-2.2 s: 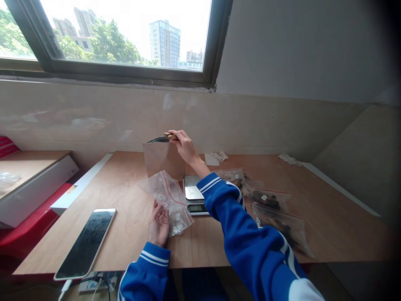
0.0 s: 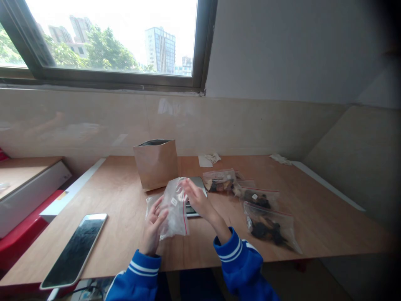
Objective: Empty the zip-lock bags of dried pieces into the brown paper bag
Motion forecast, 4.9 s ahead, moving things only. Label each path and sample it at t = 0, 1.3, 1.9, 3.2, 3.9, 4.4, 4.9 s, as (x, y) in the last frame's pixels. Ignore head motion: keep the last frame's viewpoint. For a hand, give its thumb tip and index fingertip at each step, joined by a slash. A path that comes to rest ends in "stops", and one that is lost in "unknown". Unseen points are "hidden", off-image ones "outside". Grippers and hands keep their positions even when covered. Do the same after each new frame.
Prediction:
clear zip-lock bag with red seal: (175, 207) (167, 210) (156, 212) (150, 214) stops
zip-lock bag of tan and dark dried pieces: (219, 181) hidden (234, 207) (182, 219) (182, 218) (201, 229) (181, 224)
left hand: (165, 211)/(161, 197) (176, 218)/(171, 205) (169, 217)/(171, 205) (186, 220)/(192, 227) (193, 225)/(195, 229) (173, 222)/(176, 238) unknown

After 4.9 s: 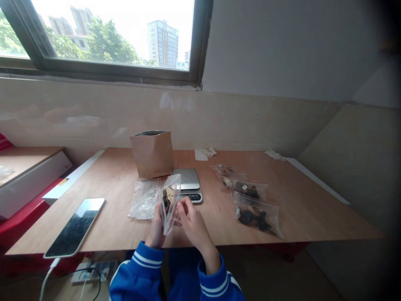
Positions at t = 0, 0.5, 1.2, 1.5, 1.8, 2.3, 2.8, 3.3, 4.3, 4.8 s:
zip-lock bag of tan and dark dried pieces: (169, 203) (169, 204) (165, 191) (164, 186) (161, 183) (154, 186) (155, 185) (159, 185) (163, 186) (158, 182)
bunch of tan dried slices: hidden hidden hidden hidden (167, 174) (163, 132) (154, 132) hidden hidden hidden
right hand: (182, 203)/(181, 210) (180, 197)/(170, 195) (162, 191)/(164, 187) (160, 186)/(162, 180) (163, 179)/(163, 175) (163, 132)/(163, 127) (156, 133)/(151, 131) (153, 137)/(149, 137) (161, 193)/(156, 189) (165, 187)/(165, 186)

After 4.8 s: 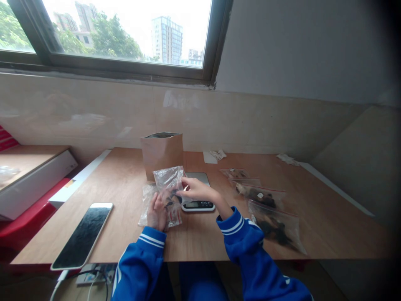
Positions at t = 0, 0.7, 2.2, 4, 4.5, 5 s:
bunch of tan and black dried pieces: hidden (173, 198) (176, 134) (157, 144) hidden hidden
left hand: (159, 193)/(170, 185) (167, 201)/(165, 184) (164, 201)/(163, 186) (164, 202)/(163, 189) (162, 200)/(164, 185) (168, 206)/(167, 185)
right hand: (177, 194)/(178, 192) (177, 202)/(175, 191) (176, 138)/(176, 130) (156, 147)/(155, 146) (180, 166)/(174, 168) (172, 200)/(171, 197)

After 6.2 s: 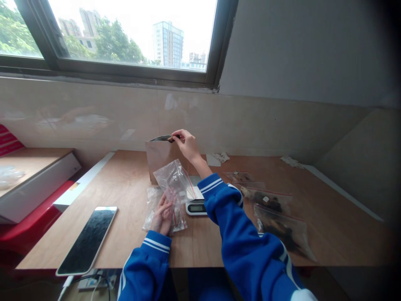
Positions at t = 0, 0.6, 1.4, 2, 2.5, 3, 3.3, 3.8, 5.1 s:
zip-lock bag of tan and dark dried pieces: (174, 183) (173, 183) (195, 188) (210, 206) (183, 212) (182, 213) (175, 222) stops
zip-lock bag of dark dried pieces: (283, 230) (283, 230) (283, 230) (283, 230) (279, 229) (276, 228) (282, 236) (225, 226) (208, 234)
left hand: (172, 204)/(167, 188) (172, 204)/(167, 188) (175, 208)/(176, 194) (174, 196)/(173, 195) (157, 198)/(156, 199) (170, 203)/(164, 193) (171, 206)/(162, 196) (208, 220)/(210, 225) (206, 219)/(205, 229)
right hand: (175, 136)/(173, 136) (169, 139)/(168, 141) (200, 170)/(198, 172) (196, 207)/(193, 201) unknown

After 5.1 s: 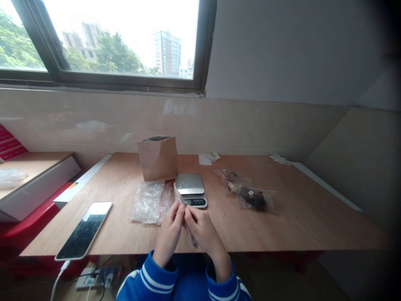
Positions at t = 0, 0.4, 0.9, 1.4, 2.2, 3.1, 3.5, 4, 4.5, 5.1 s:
zip-lock bag of dark dried pieces: (185, 217) (186, 215) (189, 210) (179, 211) (172, 199) (161, 190) (161, 194) stops
dark round dried piece: hidden hidden hidden hidden hidden (174, 179) (166, 169) (155, 137) hidden hidden
left hand: (185, 206)/(185, 216) (189, 206)/(186, 218) (157, 207)/(167, 220) (173, 206)/(181, 201) (164, 194)/(167, 190) (151, 187)/(163, 182) (155, 191)/(163, 187) stops
right hand: (185, 209)/(187, 224) (189, 208)/(193, 222) (211, 200)/(208, 212) (196, 202)/(198, 212) (170, 194)/(165, 186) (172, 179)/(174, 173) (167, 167)/(169, 162) (158, 139)/(151, 136) (161, 145)/(157, 142) (162, 202)/(156, 195)

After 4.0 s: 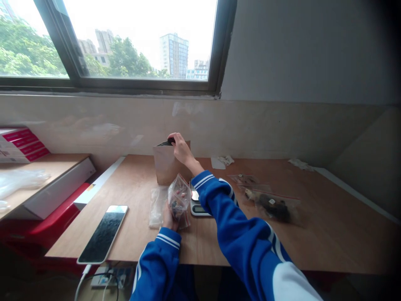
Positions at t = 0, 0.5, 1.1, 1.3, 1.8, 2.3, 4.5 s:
right hand: (174, 142)/(168, 140) (179, 149)/(174, 146) (179, 207)/(173, 200) (178, 211)/(175, 204) (173, 213)/(174, 207) (175, 209)/(172, 208) (176, 220)/(179, 214)

